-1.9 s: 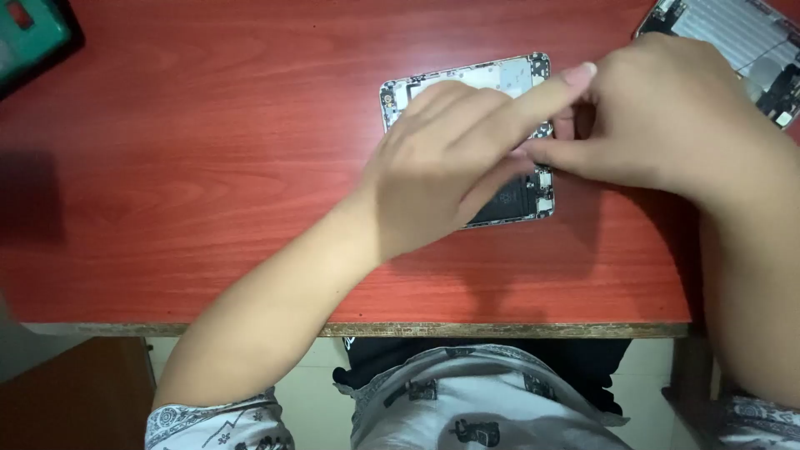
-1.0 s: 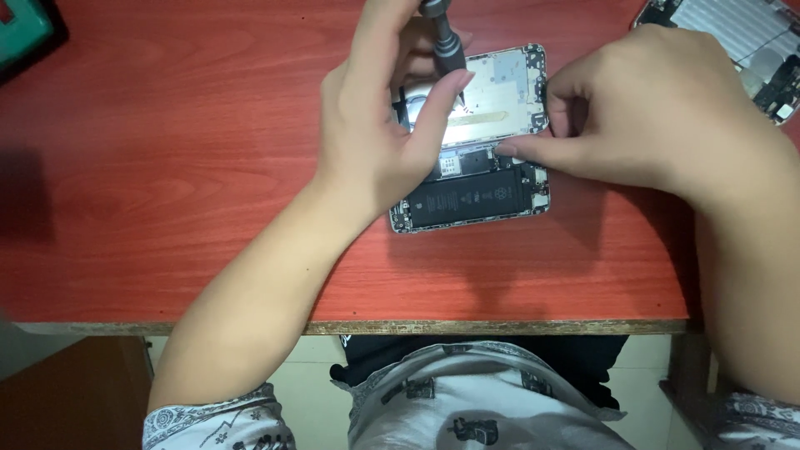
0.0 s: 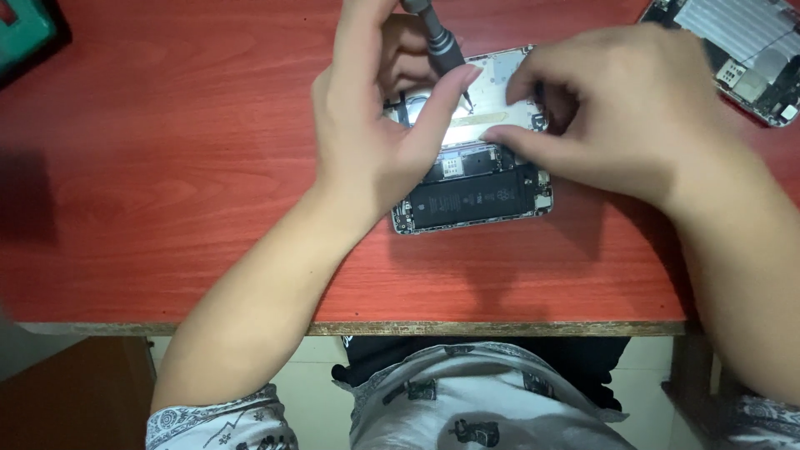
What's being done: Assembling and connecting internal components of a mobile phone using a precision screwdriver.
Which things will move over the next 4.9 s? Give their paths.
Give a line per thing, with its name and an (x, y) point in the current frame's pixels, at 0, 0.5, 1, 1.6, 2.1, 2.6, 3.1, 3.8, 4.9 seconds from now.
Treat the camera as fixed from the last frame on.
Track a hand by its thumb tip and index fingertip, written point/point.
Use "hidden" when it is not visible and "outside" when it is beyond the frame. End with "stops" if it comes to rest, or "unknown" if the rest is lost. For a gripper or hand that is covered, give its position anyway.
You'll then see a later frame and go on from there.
gray precision screwdriver: (440, 42) (429, 35) (443, 41) (448, 44) (449, 47) (445, 46) (451, 49) (477, 75) (542, 125)
left hand: (474, 72)/outside (464, 62)/outside (465, 69)/outside (470, 73)/outside (467, 76)/outside (471, 75)/outside (472, 79)/outside (488, 91)/(484, 26) (547, 149)/(556, 78)
right hand: (497, 137)/(522, 102) (472, 111)/(482, 96) (529, 56)/(534, 66) (521, 72)/(523, 70) (494, 110)/(488, 103) (479, 108)/(483, 111) (481, 108)/(488, 113) (499, 106)/(525, 131) (559, 136)/(601, 152)

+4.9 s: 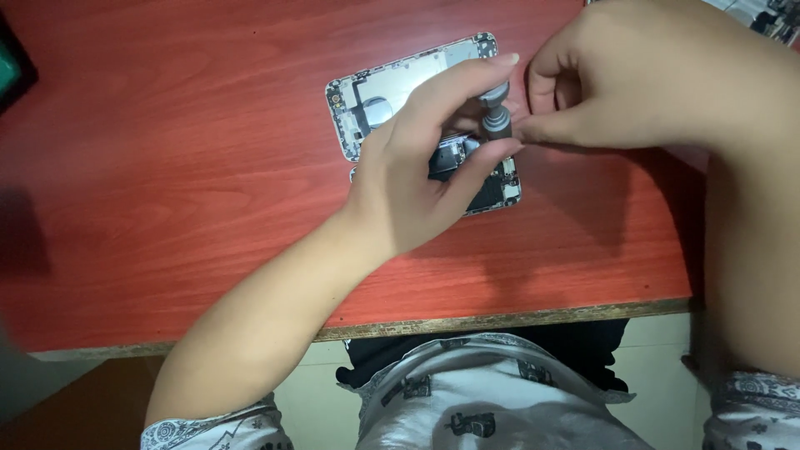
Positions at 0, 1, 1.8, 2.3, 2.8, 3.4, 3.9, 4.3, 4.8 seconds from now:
gray precision screwdriver: (496, 116) hidden hidden hidden hidden (418, 45) (389, 35) (388, 38) (429, 62)
left hand: (507, 140)/(501, 68) (545, 145)/(548, 165) (498, 141)/(576, 174) (513, 159)/(578, 188) (535, 143)/(563, 96) (436, 69)/outside (421, 52)/outside (421, 58)/outside (443, 87)/outside
right hand: (525, 124)/(569, 136) (537, 135)/(565, 137) (559, 118)/(575, 132) (566, 147)/(573, 140) (534, 135)/(595, 130) (510, 104)/(517, 98) (463, 123)/(469, 94) (458, 113)/(472, 108) (477, 120)/(501, 131)

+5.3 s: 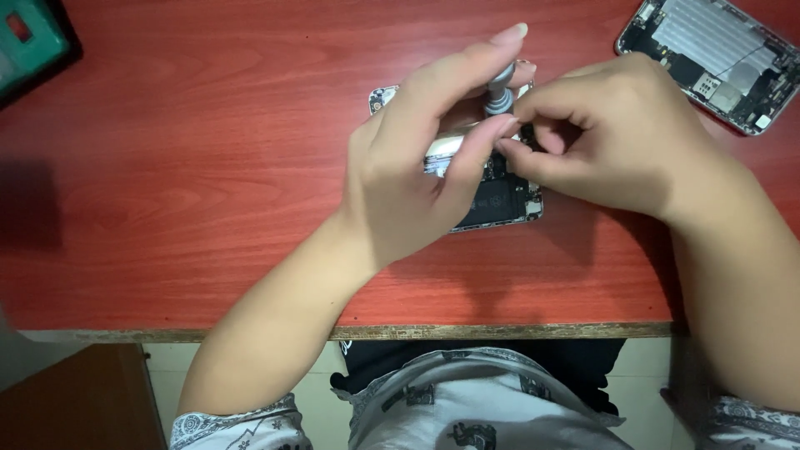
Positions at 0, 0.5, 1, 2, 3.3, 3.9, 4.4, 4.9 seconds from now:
gray precision screwdriver: (499, 98) (509, 107) (531, 140) (547, 161) hidden hidden hidden (441, 35)
left hand: (501, 112)/(505, 46) (500, 117)/(528, 66) (529, 156)/(555, 97) (551, 179)/(571, 135) (585, 201)/(609, 239) (547, 216)/(597, 224) (567, 206)/(620, 158) (458, 62)/(420, 2)
right hand: (507, 139)/(562, 158) (521, 142)/(566, 160) (571, 138)/(594, 139) (568, 161)/(598, 169) (570, 163)/(593, 174) (566, 169)/(608, 178) (580, 161)/(588, 178) (548, 138)/(594, 147)

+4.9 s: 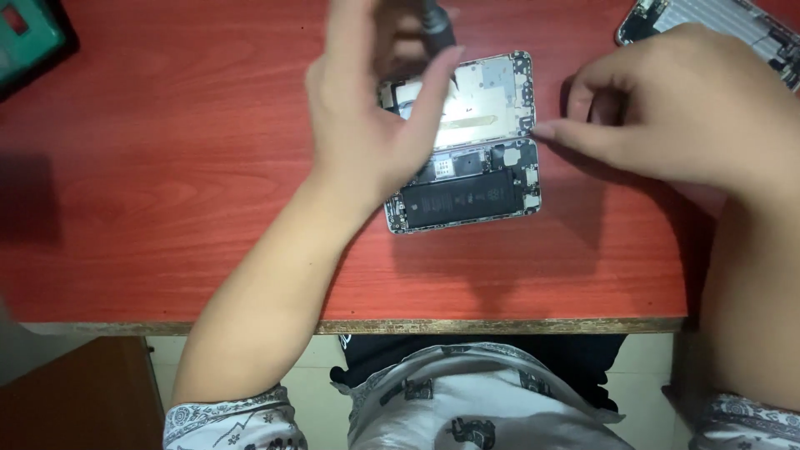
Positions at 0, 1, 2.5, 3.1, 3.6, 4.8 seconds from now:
gray precision screwdriver: (435, 25) (440, 30) (428, 28) (449, 58) (497, 102) (510, 129)
left hand: (453, 53)/outside (473, 54)/outside (466, 55)/outside (491, 87)/outside (520, 134)/(510, 50) (523, 149)/(533, 86)
right hand: (546, 132)/(592, 140) (473, 116)/(486, 99) (514, 68)/(523, 56) (544, 93)/(562, 93) (529, 150)/(588, 152) (529, 152)/(571, 151)

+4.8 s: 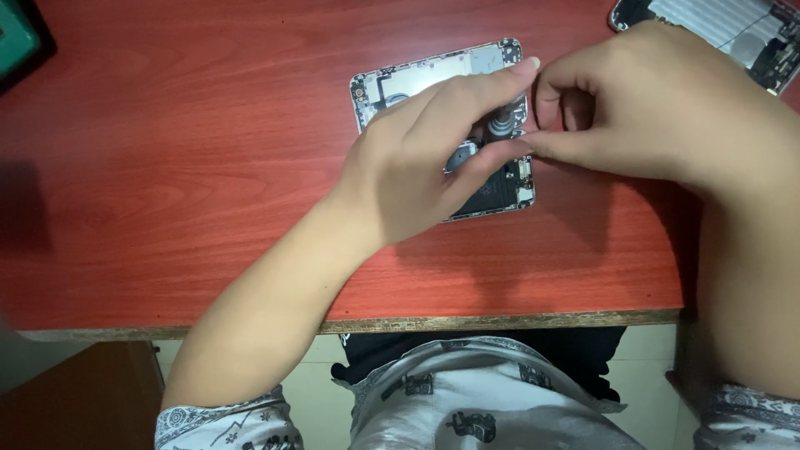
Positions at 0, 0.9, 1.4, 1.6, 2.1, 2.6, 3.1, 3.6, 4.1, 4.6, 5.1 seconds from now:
gray precision screwdriver: (501, 121) (496, 112) (496, 110) (495, 111) (496, 111) (501, 115) hidden hidden hidden hidden (411, 21)
left hand: (516, 142)/(523, 76) (510, 128)/(511, 60) (513, 130)/(513, 58) (515, 130)/(512, 58) (516, 128)/(514, 56) (513, 131)/(521, 63) (515, 145)/(536, 164) (502, 144)/(553, 157) (550, 156)/(546, 170) (501, 120)/(580, 107) (431, 51)/outside
right hand: (524, 144)/(566, 141) (519, 143)/(563, 143) (511, 145)/(577, 143) (512, 147)/(578, 143) (514, 145)/(577, 141) (514, 145)/(568, 146) (537, 142)/(567, 145) (553, 142)/(565, 144) (549, 152)/(562, 149) (560, 128)/(590, 146) (520, 133)/(569, 129)

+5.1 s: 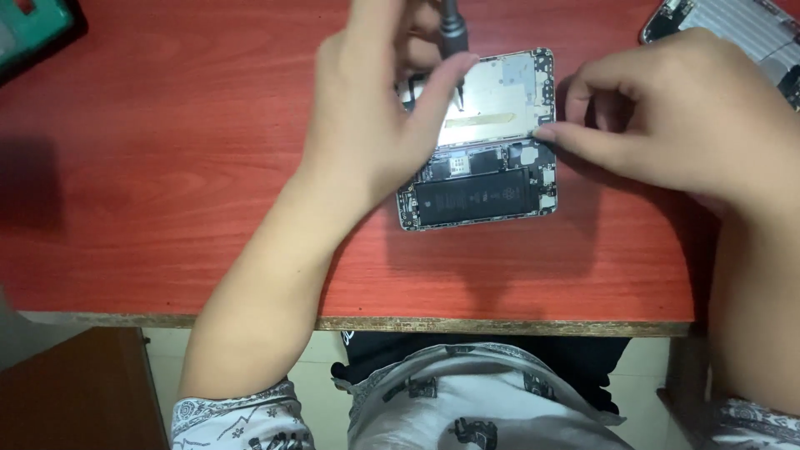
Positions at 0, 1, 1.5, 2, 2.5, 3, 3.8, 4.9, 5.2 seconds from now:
gray precision screwdriver: (452, 27) (446, 24) (431, 19) (442, 25) (438, 16) (468, 27) (469, 29) (478, 38) (481, 41)
left hand: (467, 57)/(438, 5) (473, 47)/(415, 15) (444, 37)/outside (458, 47)/(425, 9) (452, 29)/outside (482, 47)/(458, 13) (485, 45)/(433, 5) (506, 71)/(452, 6) (509, 76)/(447, 14)
right hand: (542, 143)/(590, 142) (477, 115)/(482, 117) (559, 43)/(566, 50) (552, 53)/(568, 71) (560, 54)/(576, 74) (555, 64)/(568, 72) (524, 90)/(527, 80) (507, 100)/(521, 105) (517, 96)/(527, 84)

